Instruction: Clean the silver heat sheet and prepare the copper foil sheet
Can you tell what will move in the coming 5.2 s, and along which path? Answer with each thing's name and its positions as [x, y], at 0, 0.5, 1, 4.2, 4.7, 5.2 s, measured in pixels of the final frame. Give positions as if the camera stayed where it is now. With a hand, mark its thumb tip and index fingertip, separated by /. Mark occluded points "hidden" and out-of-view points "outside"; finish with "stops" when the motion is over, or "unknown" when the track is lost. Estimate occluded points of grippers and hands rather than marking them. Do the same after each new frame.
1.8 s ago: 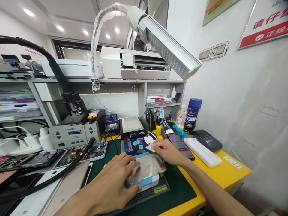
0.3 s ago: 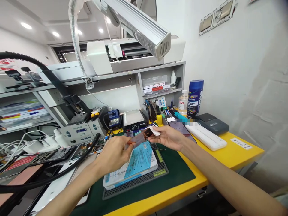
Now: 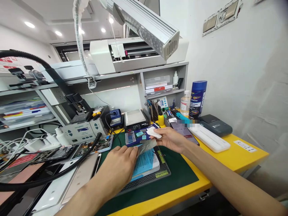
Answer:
silver heat sheet: [145, 146] [144, 157] [134, 158] hidden hidden [138, 159]
small white wipe: [153, 133] [151, 136] [140, 162] [124, 156] [123, 159] [159, 143]
left hand: [134, 158]/[139, 152] [136, 170]/[140, 164] [129, 175]/[137, 163] unknown
right hand: [153, 130]/[151, 133] [150, 132]/[155, 142] [144, 167]/[144, 167] [132, 162]/[136, 164] [131, 162]/[133, 160] [154, 137]/[157, 146]

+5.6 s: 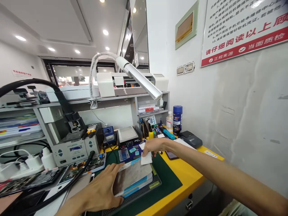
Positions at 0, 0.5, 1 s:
small white wipe: [146, 158] [152, 174] [149, 162]
blue and white wipe packet: [133, 185] [130, 176] [130, 181]
left hand: [120, 198]/[125, 163] [129, 189]/[119, 168] [136, 192]/[125, 177]
right hand: [139, 151]/[139, 152] [149, 166]/[147, 175] [144, 157]/[144, 163]

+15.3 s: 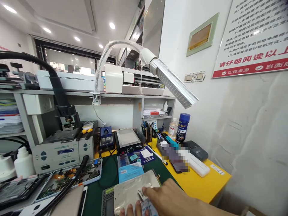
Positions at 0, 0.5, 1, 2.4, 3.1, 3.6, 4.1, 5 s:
silver heat sheet: hidden hidden hidden [151, 170] [151, 188] [146, 190] [139, 189] [136, 188]
small white wipe: [142, 194] [140, 184] [143, 172] [154, 147] [153, 150] [156, 162] [147, 201] [140, 206]
right hand: [152, 202]/[143, 191] [152, 204]/[142, 186] [147, 174]/[146, 175] [156, 147]/[154, 146] [154, 150]/[152, 149] [156, 159]/[154, 163] [160, 206]/[145, 201] [156, 209]/[137, 211]

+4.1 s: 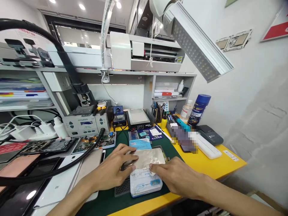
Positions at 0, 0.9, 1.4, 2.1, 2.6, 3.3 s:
silver heat sheet: [146, 159] [143, 158] [143, 157] [143, 156] [143, 157] [135, 132]
small white wipe: [153, 169] [146, 171] [145, 173] [163, 147] hidden hidden
left hand: [135, 166]/[140, 159] [132, 166]/[139, 159] [132, 166]/[138, 162] [130, 166]/[137, 153] [130, 165]/[139, 149] [130, 128]/[132, 129]
right hand: [164, 175]/[150, 169] [160, 176]/[143, 174] [155, 177]/[142, 175] [161, 142]/[162, 146] [149, 152]/[147, 146] [138, 131]/[141, 134]

